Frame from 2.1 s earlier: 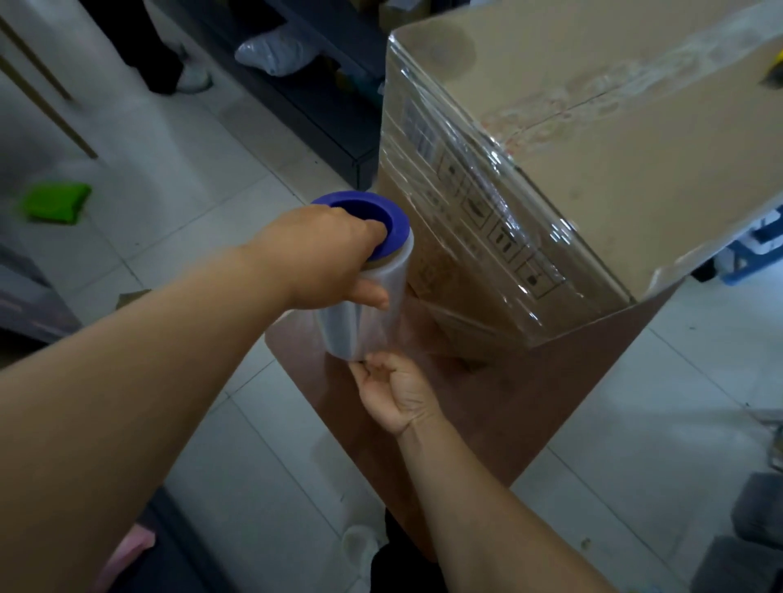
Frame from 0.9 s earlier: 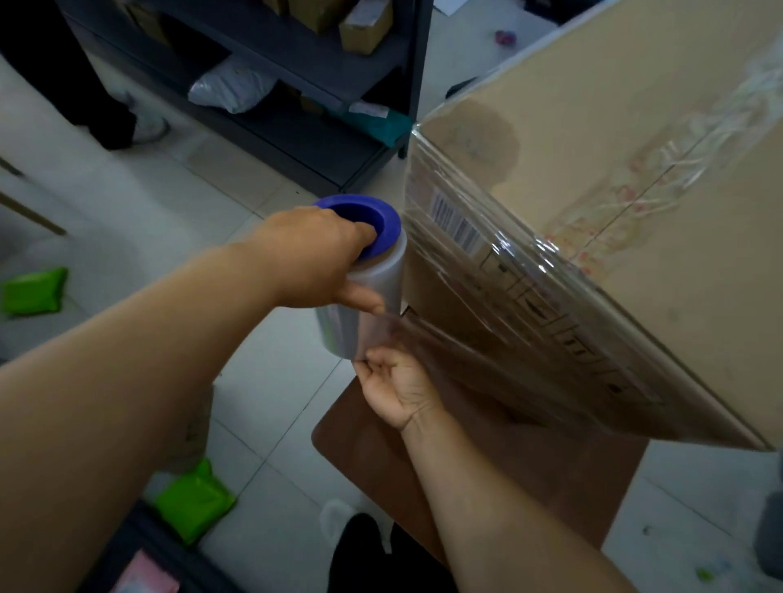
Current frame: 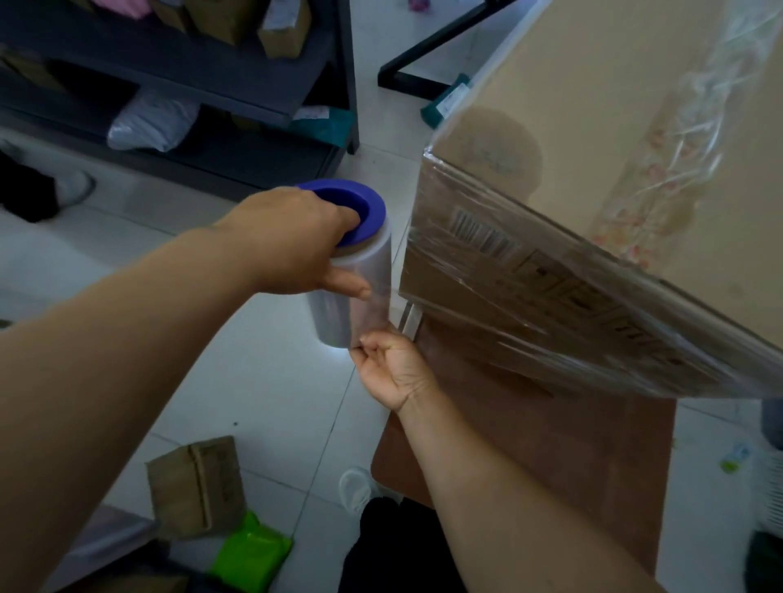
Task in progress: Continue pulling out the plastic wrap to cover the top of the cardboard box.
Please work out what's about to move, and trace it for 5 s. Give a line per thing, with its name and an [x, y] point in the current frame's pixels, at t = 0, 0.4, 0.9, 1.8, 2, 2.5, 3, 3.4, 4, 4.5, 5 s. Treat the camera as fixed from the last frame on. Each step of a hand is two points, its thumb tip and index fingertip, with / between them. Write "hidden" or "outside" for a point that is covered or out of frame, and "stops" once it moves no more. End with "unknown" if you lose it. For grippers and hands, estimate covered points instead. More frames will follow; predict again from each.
plastic wrap roll with purple cap: [347, 267] [341, 237] [347, 216] [345, 184] [352, 174] [370, 149] [374, 125] [388, 116] [426, 88] [442, 81] [455, 63]
left hand: [374, 287]/[340, 244] [367, 249]/[333, 206] [359, 223]/[341, 185] [343, 191]/[344, 146] [348, 182]/[358, 140] [365, 149]/[387, 121] [366, 124]/[392, 97] [374, 106]/[410, 95] [418, 78]/[449, 68] [431, 61]/[468, 61] [450, 46]/[480, 38]
right hand: [356, 344]/[365, 310] [345, 316]/[357, 281] [338, 293]/[352, 258] [330, 249]/[346, 225] [332, 237]/[349, 214] [342, 197]/[367, 189] [338, 168]/[371, 164] [351, 153]/[383, 155] [394, 124]/[422, 130] [399, 112]/[429, 128] [411, 97]/[436, 109]

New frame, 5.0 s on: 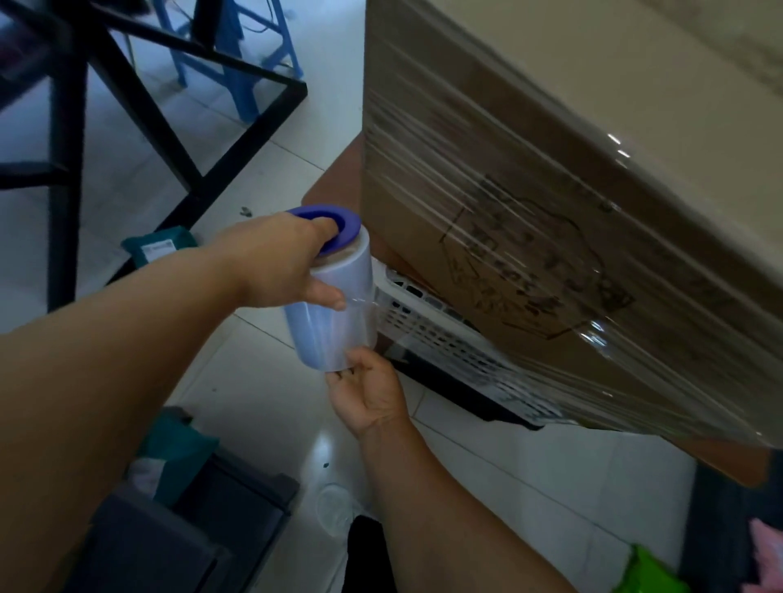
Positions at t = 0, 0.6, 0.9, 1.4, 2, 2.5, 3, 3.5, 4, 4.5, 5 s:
plastic wrap roll with purple cap: [329, 289] [314, 221] [296, 204] [292, 180] [285, 147] [292, 127] [299, 121] [294, 113] [296, 110] [315, 96] [314, 100]
left hand: [352, 298]/[332, 249] [347, 232]/[324, 181] [332, 207]/[301, 161] [322, 181]/[299, 144] [306, 145]/[294, 109] [319, 119]/[308, 86] [325, 127]/[311, 81] [314, 124]/[301, 84] [313, 122]/[311, 87] [335, 109]/[338, 70] [322, 111]/[337, 76]
right hand: [337, 358]/[342, 323] [310, 301]/[315, 267] [297, 283]/[303, 252] [286, 263]/[292, 233] [276, 232]/[281, 203] [278, 209]/[285, 182] [284, 193]/[289, 170] [278, 171]/[287, 162] [285, 161]/[294, 171] [304, 159]/[316, 143] [305, 163]/[315, 150]

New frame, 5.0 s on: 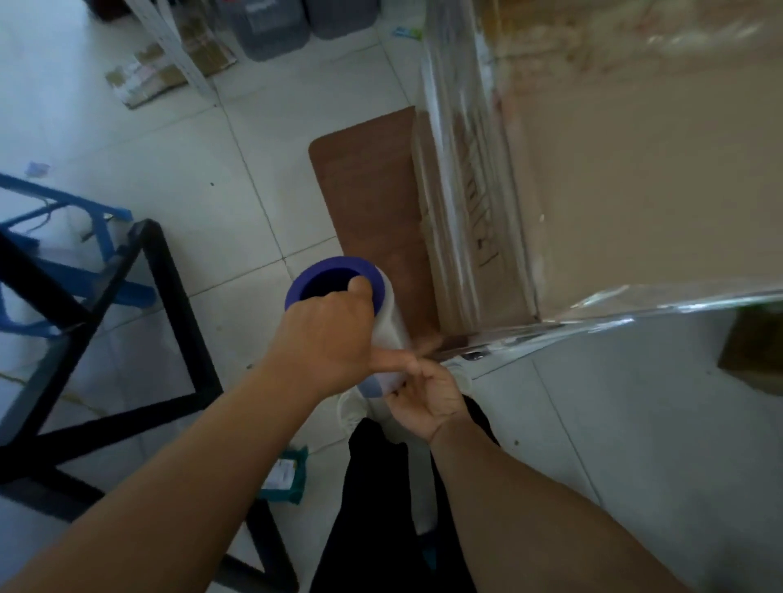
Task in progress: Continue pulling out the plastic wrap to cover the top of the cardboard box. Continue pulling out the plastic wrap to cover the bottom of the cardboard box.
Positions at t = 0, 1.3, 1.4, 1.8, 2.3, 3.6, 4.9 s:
plastic wrap roll with purple cap: [354, 325] [351, 339] [347, 334] [340, 301] [338, 288] [343, 296] [337, 232]
left hand: [416, 350]/[357, 292] [386, 372]/[356, 300] [386, 369]/[356, 294] [382, 338]/[349, 263] [380, 327]/[355, 248] [377, 336]/[353, 269] [330, 262]/[345, 205]
right hand: [395, 369]/[389, 351] [388, 376]/[379, 352] [386, 371]/[374, 348] [385, 339]/[362, 318] [380, 333]/[357, 317] [362, 348]/[352, 328] [352, 302]/[337, 280]

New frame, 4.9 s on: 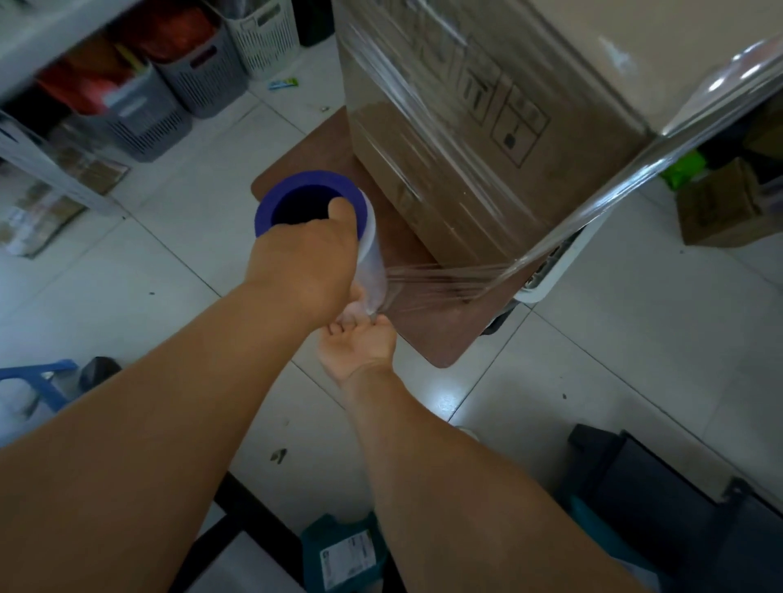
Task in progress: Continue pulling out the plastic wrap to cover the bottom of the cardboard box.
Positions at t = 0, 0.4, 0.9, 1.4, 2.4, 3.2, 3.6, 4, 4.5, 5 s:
plastic wrap roll with purple cap: [327, 245] [322, 229] [312, 187] [317, 150] [326, 140] [307, 127] [308, 126] [308, 106] [287, 84] [304, 100]
left hand: [338, 272]/[329, 206] [355, 259]/[328, 189] [305, 195]/[314, 136] [319, 172]/[320, 98] [227, 79]/[247, 41] [240, 140]/[259, 150] [259, 148]/[280, 160] [270, 117]/[295, 154] [301, 28]/[304, 48] [327, 67]/[341, 73]
right hand: [367, 315]/[344, 299] [319, 324]/[332, 309] [285, 296]/[301, 251] [246, 187]/[268, 204] [272, 192]/[290, 194] [259, 114]/[297, 121] [261, 103]/[285, 109] [240, 92]/[275, 89] [251, 93]/[278, 84] [256, 108]/[291, 95]

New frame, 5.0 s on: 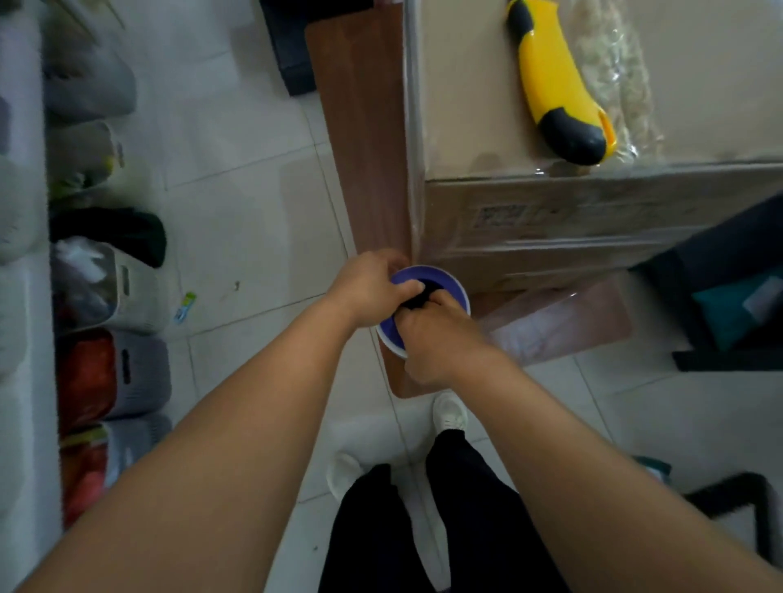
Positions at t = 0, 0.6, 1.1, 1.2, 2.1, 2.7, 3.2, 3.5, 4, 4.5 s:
plastic wrap roll with purple cap: [422, 312] [400, 311] [374, 295] [372, 294] [377, 303] [360, 273] [345, 236] [346, 218] [361, 182] [369, 153]
left hand: [422, 279]/[411, 270] [378, 284]/[366, 272] [365, 277]/[349, 240] [370, 274]/[367, 254] [349, 329]/[364, 310] [340, 307]/[351, 289] [317, 270]/[325, 246] [312, 233]/[330, 219] [320, 182]/[344, 170] [332, 143]/[348, 135]
right hand: [408, 354]/[397, 318] [366, 332]/[371, 317] [348, 320]/[347, 309] [348, 321]/[353, 294] [368, 361]/[381, 349] [364, 324]/[369, 301] [353, 293]/[355, 271] [347, 272]/[348, 252] [349, 241]/[350, 227] [346, 194]/[341, 186]

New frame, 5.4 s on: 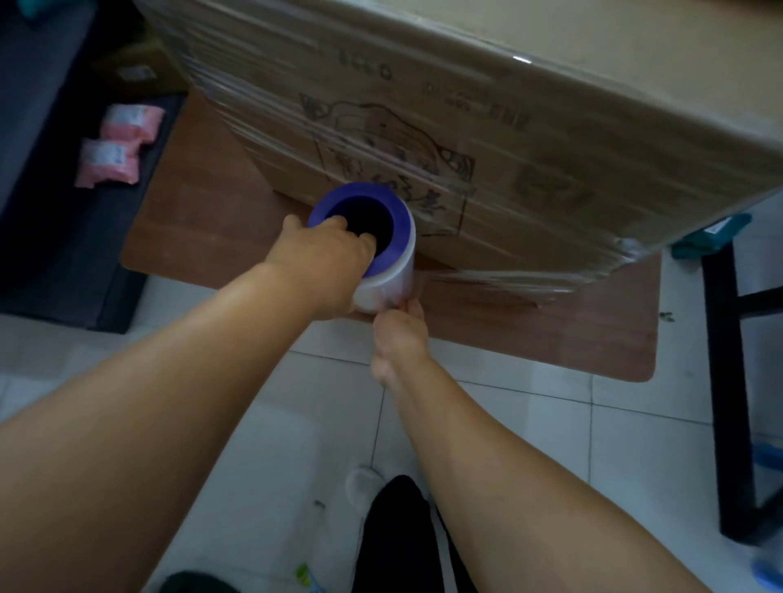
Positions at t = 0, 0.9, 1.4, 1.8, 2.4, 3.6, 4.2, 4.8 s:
plastic wrap roll with purple cap: [368, 247] [356, 245] [323, 226] [320, 221] [284, 205] [164, 141] [170, 116] [190, 88]
left hand: [352, 289]/[358, 250] [320, 267]/[334, 256] [318, 268]/[308, 247] [275, 256]/[292, 235] [265, 242]/[270, 222] [151, 170]/[141, 136] [160, 127]/[149, 106] [150, 85]/[159, 74]
right hand: [380, 315]/[411, 288] [387, 304]/[381, 294] [370, 299]/[354, 282] [346, 294]/[340, 280] [321, 273]/[309, 266] [225, 210]/[211, 201] [225, 192]/[220, 187] [207, 162]/[223, 163]

